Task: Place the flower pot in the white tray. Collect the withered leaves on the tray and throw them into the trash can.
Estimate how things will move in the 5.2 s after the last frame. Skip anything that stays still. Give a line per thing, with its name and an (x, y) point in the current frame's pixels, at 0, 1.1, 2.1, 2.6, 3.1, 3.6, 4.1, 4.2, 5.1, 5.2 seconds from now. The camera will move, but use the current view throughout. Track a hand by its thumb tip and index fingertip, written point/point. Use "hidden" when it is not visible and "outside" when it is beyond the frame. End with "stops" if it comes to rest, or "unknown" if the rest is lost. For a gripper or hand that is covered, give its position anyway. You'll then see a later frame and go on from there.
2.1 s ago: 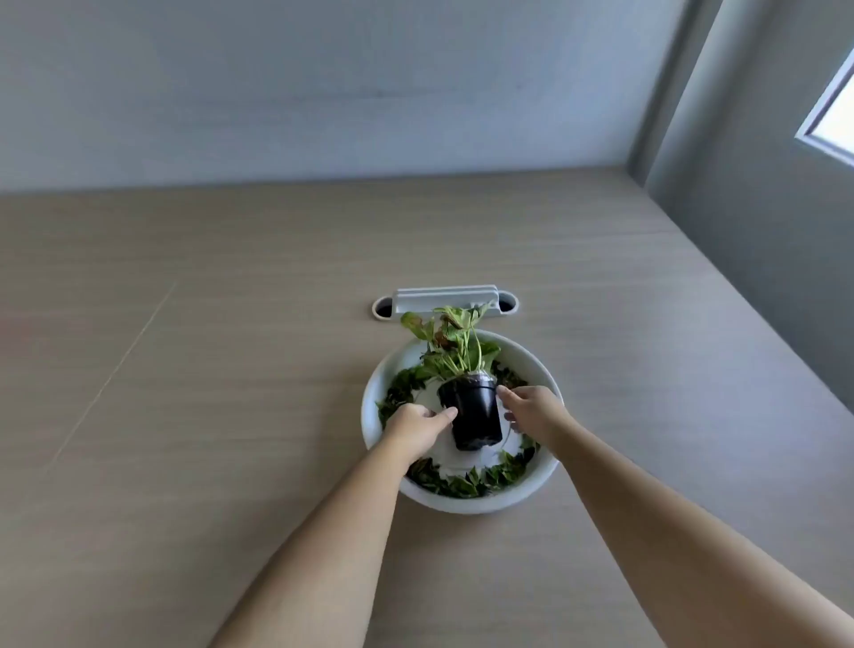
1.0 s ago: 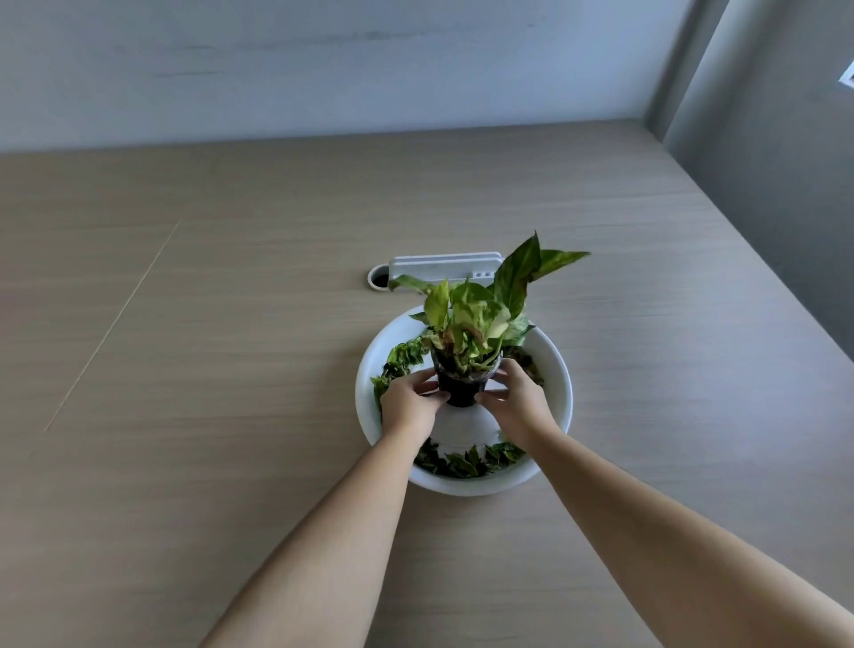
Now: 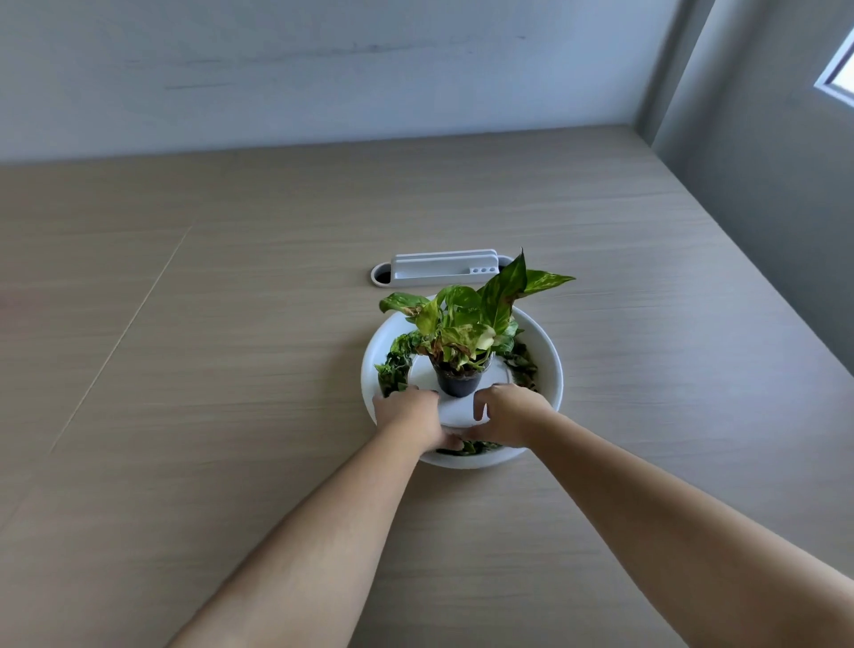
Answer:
bunch of withered leaves: (446, 448) (480, 436) outside outside hidden hidden hidden hidden hidden hidden
bunch of withered leaves: (484, 445) (567, 430) outside outside hidden hidden hidden hidden hidden hidden
bunch of withered leaves: hidden hidden hidden hidden hidden hidden (445, 443) (445, 441) (454, 416) (495, 432)
bunch of withered leaves: hidden hidden hidden hidden hidden hidden (465, 448) (464, 449) (518, 423) (565, 434)
left hand: (464, 443)/(431, 418) (478, 420)/(490, 430) outside outside outside (541, 509)/(533, 499) (448, 440)/(440, 428) (433, 428)/(440, 426) (452, 422)/(451, 422) (494, 435)/(495, 435)
right hand: (462, 434)/(479, 417) (585, 428)/(564, 423) outside outside outside (756, 515)/(697, 509) (464, 439)/(467, 433) (456, 441)/(466, 436) (527, 422)/(525, 420) (571, 433)/(570, 433)

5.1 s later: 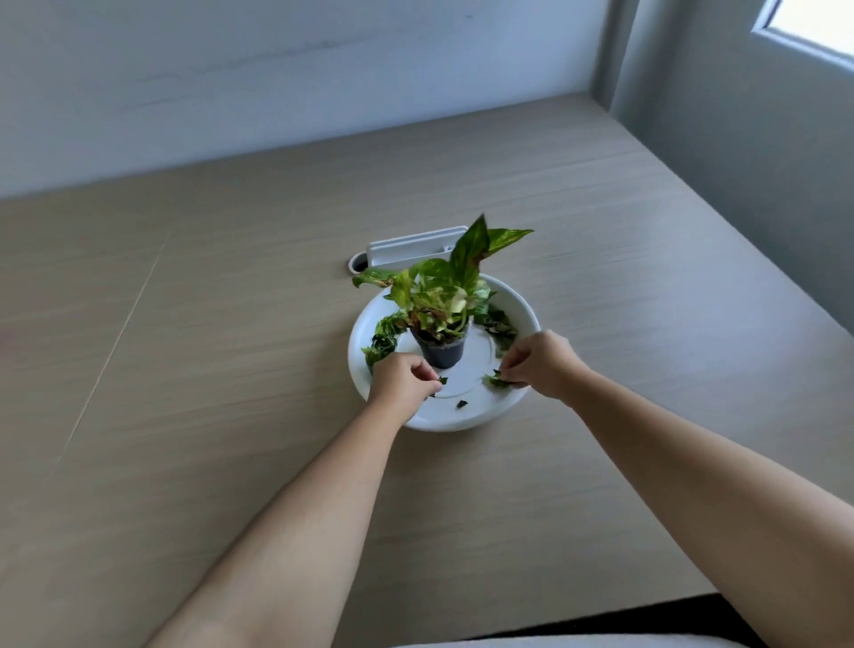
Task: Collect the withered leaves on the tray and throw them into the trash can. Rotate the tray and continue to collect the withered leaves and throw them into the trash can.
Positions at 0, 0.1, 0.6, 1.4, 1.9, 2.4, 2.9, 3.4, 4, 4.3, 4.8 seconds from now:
bunch of withered leaves: (440, 382) (480, 390) (722, 541) outside hidden hidden hidden hidden hidden hidden hidden
bunch of withered leaves: (500, 379) (545, 382) outside outside hidden hidden hidden hidden hidden hidden hidden
bunch of withered leaves: hidden hidden hidden hidden hidden (376, 366) (376, 366) (393, 366) (392, 374) (392, 370) (402, 381)
bunch of withered leaves: hidden hidden hidden hidden hidden (505, 370) (505, 370) (505, 370) (485, 369) (493, 375) (497, 363)
left hand: (439, 388)/(437, 387) (479, 394)/(479, 392) outside outside outside outside (443, 403)/(448, 402) (392, 381)/(399, 354) (380, 374)/(394, 368) (385, 375)/(393, 368) (395, 383)/(399, 378)
right hand: (510, 378)/(507, 376) (551, 382)/(549, 380) outside outside outside outside (571, 385)/(558, 386) (470, 401)/(460, 391) (484, 371)/(474, 372) (500, 375)/(490, 381) (509, 362)/(493, 373)

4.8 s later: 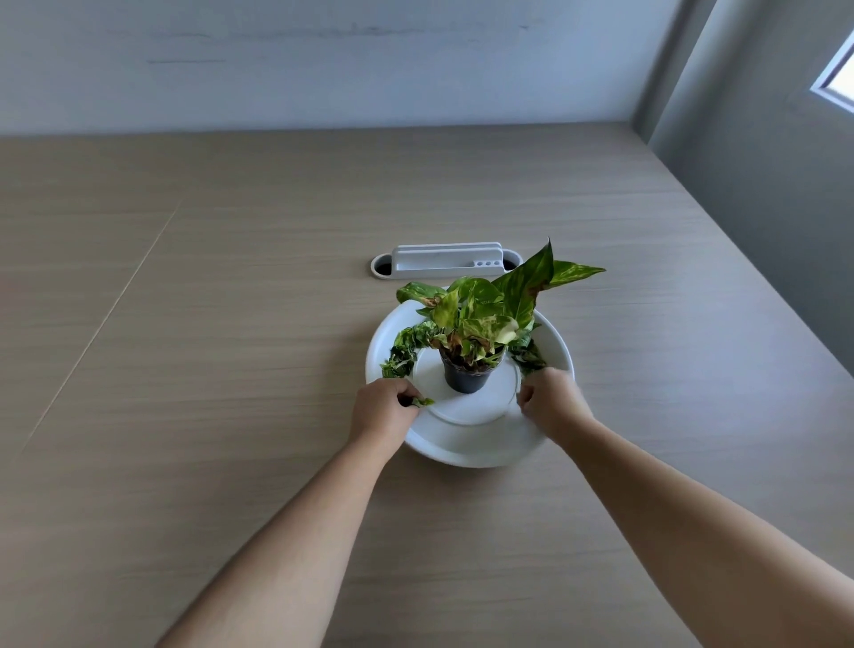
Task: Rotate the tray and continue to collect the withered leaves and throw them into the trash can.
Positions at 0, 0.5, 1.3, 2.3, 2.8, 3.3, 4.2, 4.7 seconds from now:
round white tray: (470, 381) (470, 381) (470, 381) (470, 381) (470, 381) (470, 381) (479, 377) (489, 372)
bunch of withered leaves: (418, 401) (508, 411) outside hidden hidden hidden hidden hidden
bunch of withered leaves: (524, 397) (624, 406) outside hidden hidden hidden hidden hidden
left hand: (415, 405)/(420, 400) (519, 425)/(517, 422) outside outside outside (463, 454)/(461, 425) (412, 433)/(420, 423) (419, 422)/(417, 402)
right hand: (538, 398)/(520, 408) (622, 410)/(634, 406) outside outside outside (600, 460)/(580, 443) (546, 443)/(526, 432) (520, 450)/(509, 438)

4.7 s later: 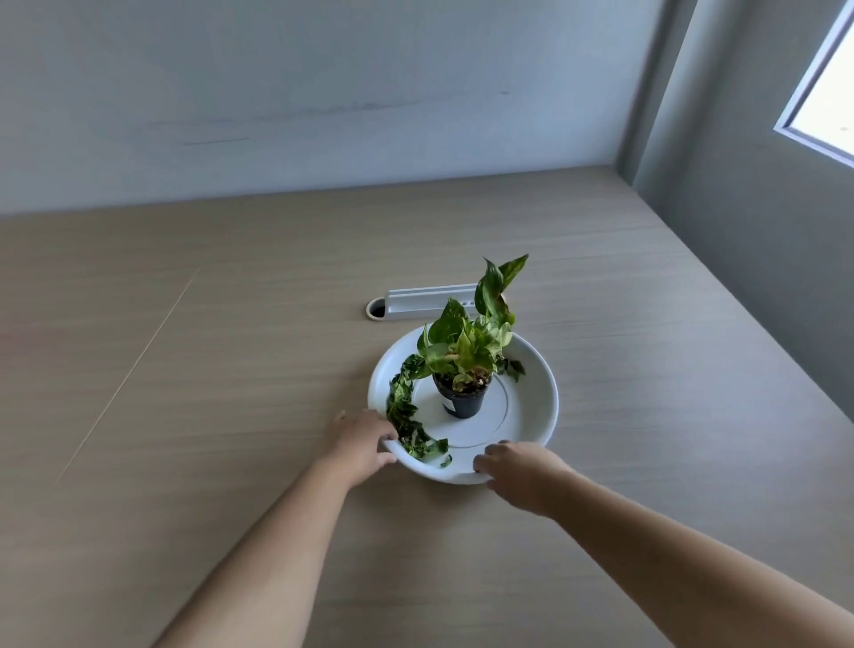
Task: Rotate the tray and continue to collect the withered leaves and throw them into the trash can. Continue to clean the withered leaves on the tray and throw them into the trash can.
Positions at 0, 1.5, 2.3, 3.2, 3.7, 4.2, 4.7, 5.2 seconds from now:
bunch of withered leaves: (412, 436) (449, 452) (468, 424) outside outside hidden hidden hidden
bunch of withered leaves: (435, 452) (462, 435) (517, 442) hidden outside hidden hidden hidden
left hand: (397, 452)/(397, 433) (422, 443)/(437, 440) (459, 427)/(463, 432) outside outside outside (655, 566)/(649, 566) (458, 454)/(449, 432)
right hand: (489, 477)/(482, 466) (491, 446)/(482, 443) (546, 426)/(529, 431) outside outside outside outside (542, 452)/(534, 452)

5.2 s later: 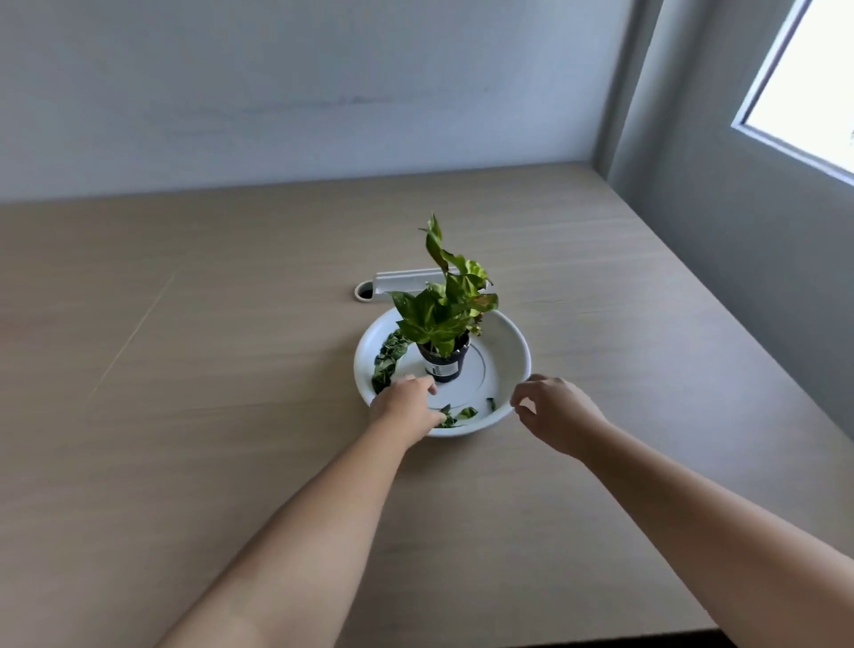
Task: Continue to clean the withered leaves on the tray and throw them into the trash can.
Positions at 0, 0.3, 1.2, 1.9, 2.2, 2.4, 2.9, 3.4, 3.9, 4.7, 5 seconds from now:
bunch of withered leaves: (446, 418) (446, 411) (407, 384) (421, 388) (533, 406) (777, 482) outside outside hidden hidden hidden
withered leaf scraps: (467, 413) (463, 413) (442, 423) (482, 388) (606, 417) outside outside outside hidden hidden hidden
left hand: (442, 414)/(435, 395) (441, 415)/(440, 406) (404, 387)/(402, 384) (420, 390)/(419, 388) (529, 410)/(533, 407) (760, 484)/(773, 487) outside outside outside (500, 431)/(494, 420) (380, 417)/(393, 393)
right hand: (519, 406)/(512, 408) (465, 402)/(473, 395) (446, 416)/(447, 416) (488, 383)/(485, 381) (608, 416)/(609, 411) outside outside outside outside (626, 446)/(612, 448) (466, 421)/(456, 406)

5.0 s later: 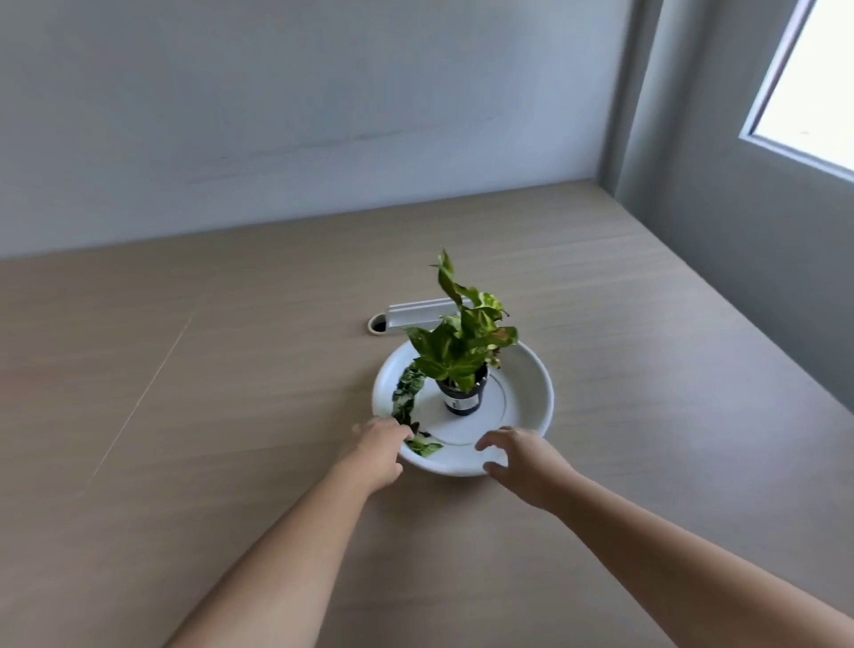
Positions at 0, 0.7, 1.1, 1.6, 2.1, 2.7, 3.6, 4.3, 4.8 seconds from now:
bunch of withered leaves: (403, 406) (403, 406) (403, 406) (403, 406) (458, 445) (460, 427) outside outside hidden
bunch of withered leaves: (424, 446) (424, 446) (424, 446) (424, 446) (480, 444) (511, 414) outside outside hidden
left hand: (400, 459)/(412, 432) (396, 444)/(405, 416) (427, 469)/(435, 460) (448, 484)/(434, 467) (449, 458)/(454, 454) (450, 434)/(456, 435) outside outside outside
right hand: (488, 462)/(477, 445) (479, 464)/(455, 448) (527, 451)/(504, 453) (531, 439)/(502, 444) (499, 443)/(491, 442) (531, 412)/(516, 420) outside outside outside

